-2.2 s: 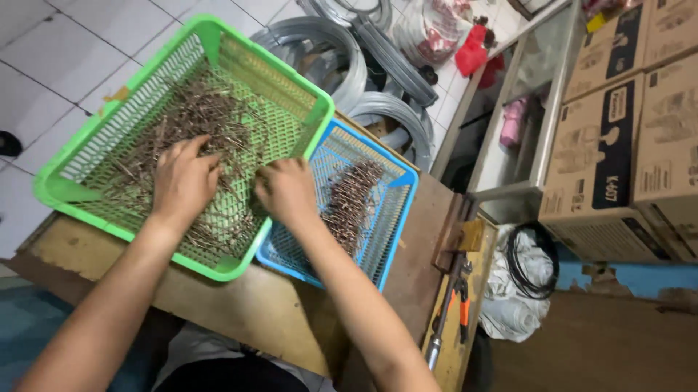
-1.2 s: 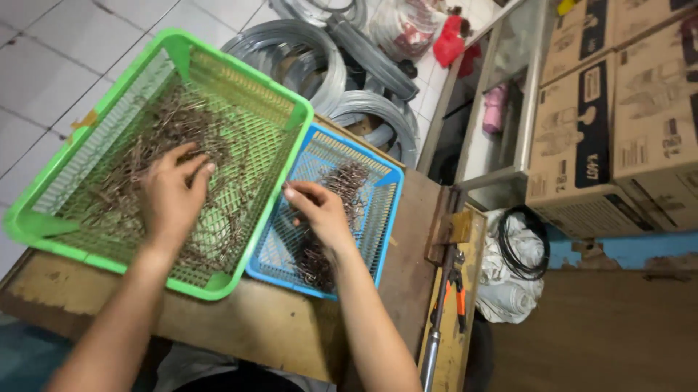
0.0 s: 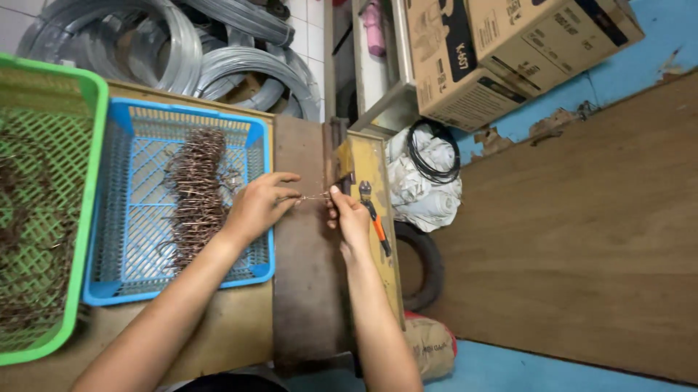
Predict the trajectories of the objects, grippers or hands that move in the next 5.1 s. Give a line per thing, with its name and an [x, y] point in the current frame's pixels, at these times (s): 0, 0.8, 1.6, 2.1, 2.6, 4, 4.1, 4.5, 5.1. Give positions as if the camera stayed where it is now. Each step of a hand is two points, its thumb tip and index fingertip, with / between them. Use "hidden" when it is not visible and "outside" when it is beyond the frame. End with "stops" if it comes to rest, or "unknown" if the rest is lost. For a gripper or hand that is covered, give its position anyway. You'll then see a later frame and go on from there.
metal lever handle of bending jig: [348, 234] [351, 249] [367, 237] [364, 242] [356, 241] [354, 236] [353, 234] [352, 232] [352, 238]
small bent copper wire piece: [314, 197] [319, 173] [319, 179] [329, 179] [332, 179] stops
left hand: [295, 203]/[300, 198] [307, 177]/[308, 174] [308, 178]/[306, 174] [318, 169]/[318, 161] [328, 180]/[330, 175] [331, 170]/[336, 156] [330, 176]/[332, 168] [337, 173]/[338, 170] [337, 176]/[334, 168]
right hand: [331, 188]/[329, 199] [347, 261]/[357, 267] [365, 255]/[374, 261] [362, 257]/[369, 261] [353, 260]/[361, 264] [356, 229]/[344, 268] [355, 229]/[343, 268] [352, 227]/[339, 269] [352, 229]/[338, 265]

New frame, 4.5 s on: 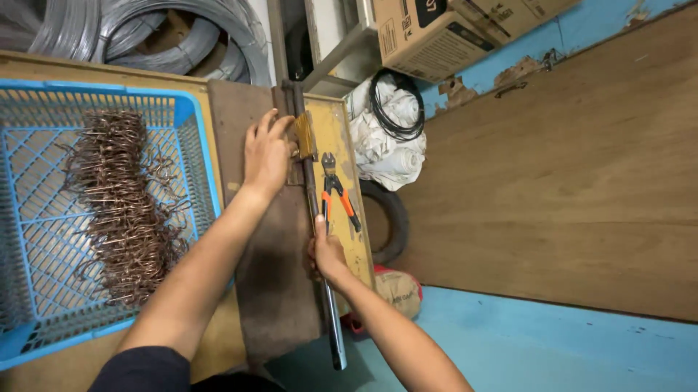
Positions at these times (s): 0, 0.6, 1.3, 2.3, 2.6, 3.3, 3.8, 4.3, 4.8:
metal lever handle of bending jig: [316, 221] [318, 228] [319, 228] [322, 236] [349, 237] [314, 236] stops
small bent copper wire piece: [293, 150] [293, 153] [295, 156] [291, 159] [292, 175] [189, 256] [150, 279] hidden hidden
left hand: [293, 150]/[294, 145] [294, 152]/[288, 143] [296, 151]/[296, 151] [290, 159]/[291, 154] [291, 176]/[290, 171] [190, 255]/[190, 248] [133, 285]/[129, 278] [72, 302]/[77, 290] outside
right hand: [316, 215]/[306, 260] [316, 218]/[303, 254] [317, 219]/[306, 259] [318, 247]/[326, 251] [342, 237]/[350, 238] [305, 241]/[321, 225] [165, 288]/[164, 279] [136, 271]/[134, 269] outside

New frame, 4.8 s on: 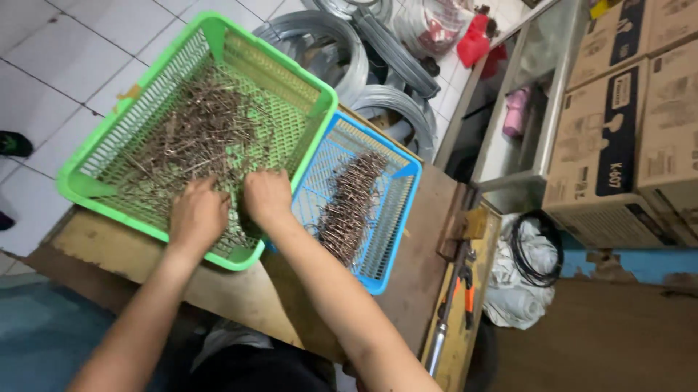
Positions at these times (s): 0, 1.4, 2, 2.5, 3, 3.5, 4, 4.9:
metal lever handle of bending jig: [450, 289] [450, 289] [444, 301] [457, 308] [469, 310] [464, 307] [459, 304] [459, 300]
small bent copper wire piece: hidden [358, 218] [440, 235] [443, 227] [446, 229] [450, 232] [452, 236] [461, 235]
left hand: [227, 203]/[231, 201] [338, 217]/[344, 215] [433, 235]/[436, 232] [437, 225]/[439, 223] [440, 225]/[437, 222] [445, 228]/[441, 225] [450, 234]/[451, 232] [457, 234]/[460, 235]
right hand: [250, 185]/[253, 190] [373, 218]/[367, 222] [440, 305]/[448, 311] [450, 317]/[454, 327] [463, 320]/[467, 328] [457, 319]/[461, 326] [451, 317]/[457, 326] [470, 291]/[431, 312]

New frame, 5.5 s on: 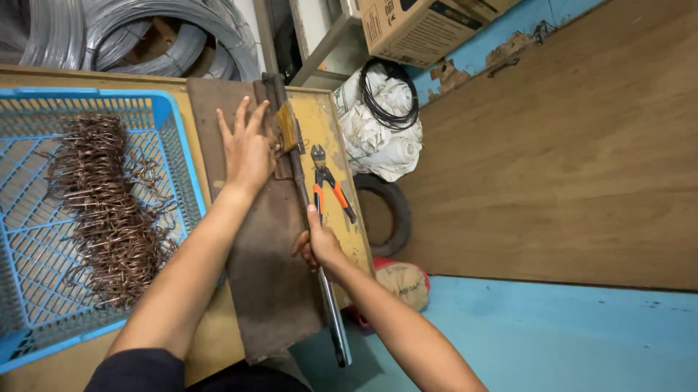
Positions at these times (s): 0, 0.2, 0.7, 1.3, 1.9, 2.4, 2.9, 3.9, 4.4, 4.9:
metal lever handle of bending jig: [309, 212] [307, 213] [305, 212] [305, 214] [304, 216] [306, 222] [333, 221] [300, 219] stops
small bent copper wire piece: [278, 149] [278, 149] [278, 148] [278, 148] [275, 147] [272, 147] [277, 157] [125, 262] [108, 236] hidden
left hand: [274, 143]/[277, 150] [272, 143]/[276, 145] [272, 146]/[275, 149] [276, 147]/[272, 142] [273, 135]/[268, 137] [274, 148]/[268, 140] [277, 159]/[278, 155] [120, 265]/[111, 262] [98, 239]/[97, 232] [42, 292]/[48, 275]
right hand: [310, 206]/[291, 251] [307, 207]/[289, 247] [304, 208]/[289, 245] [304, 207]/[287, 247] [304, 207]/[288, 243] [304, 230]/[317, 232] [322, 215]/[336, 212] [251, 232]/[272, 208] [130, 242]/[114, 236] [108, 237]/[96, 229]

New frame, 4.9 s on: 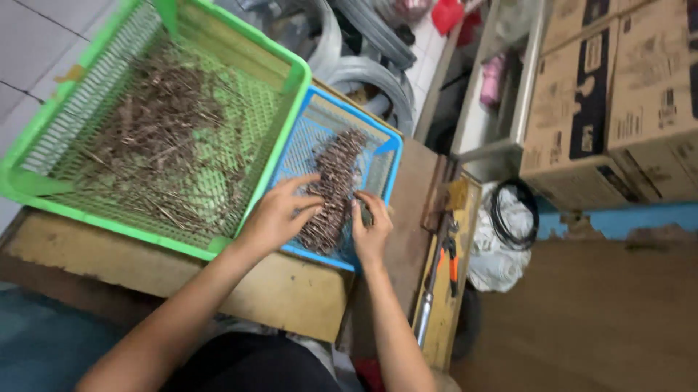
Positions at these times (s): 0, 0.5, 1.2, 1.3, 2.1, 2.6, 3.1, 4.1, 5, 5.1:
metal lever handle of bending jig: [434, 267] [434, 267] [434, 267] [434, 267] [434, 267] [434, 267] [441, 269] [466, 270] [460, 273] [460, 271]
small bent copper wire piece: hidden hidden [238, 126] [252, 141] [396, 212] [432, 204] [434, 203] [429, 202] [441, 208] [444, 207]
left hand: [317, 211]/[327, 203] [181, 166]/[186, 155] [180, 137]/[176, 121] [212, 143]/[203, 121] [391, 213]/[395, 213] [423, 201]/[425, 197] [423, 197]/[420, 193] [417, 204]/[414, 196] [442, 207]/[439, 206] [444, 206]/[442, 207]
right hand: [355, 201]/[355, 193] [221, 158]/[225, 162] [239, 130]/[235, 128] [261, 141]/[262, 139] [398, 214]/[396, 215] [439, 246]/[461, 241] [432, 280]/[439, 287] [457, 280]/[463, 284] [452, 283]/[457, 285] [452, 281]/[457, 284]

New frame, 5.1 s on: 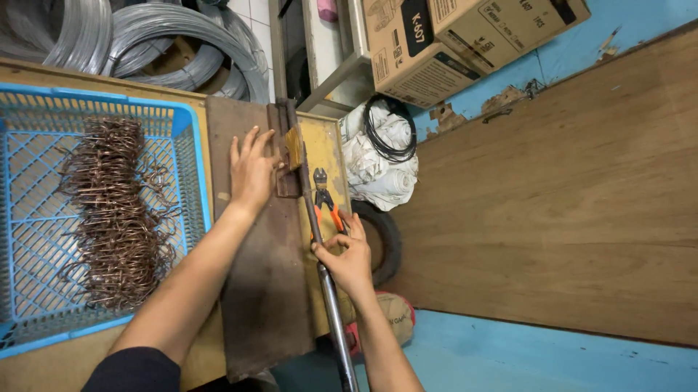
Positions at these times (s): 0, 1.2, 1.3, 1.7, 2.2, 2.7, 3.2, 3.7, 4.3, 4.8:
metal lever handle of bending jig: [317, 234] [310, 229] [310, 230] [311, 228] [307, 226] [306, 226] [306, 227] [306, 233] [319, 231] [329, 231]
small bent copper wire piece: [284, 166] [288, 164] [288, 165] [288, 163] [289, 162] [289, 162] [290, 160] [288, 161] [285, 166] [290, 197]
left hand: [283, 164]/[282, 166] [286, 159]/[285, 159] [286, 158]/[285, 158] [288, 158]/[287, 157] [289, 160]/[287, 156] [291, 156]/[291, 156] [293, 155]/[288, 158] [291, 159]/[283, 149] [286, 165]/[287, 164] [284, 195]/[283, 193]
right hand: [315, 247]/[323, 246] [317, 219]/[297, 258] [317, 216]/[304, 258] [316, 218]/[300, 262] [308, 219]/[289, 265] [308, 222]/[288, 266] [308, 224]/[288, 263] [301, 246]/[314, 248] [315, 238]/[326, 238] [324, 234]/[335, 234]

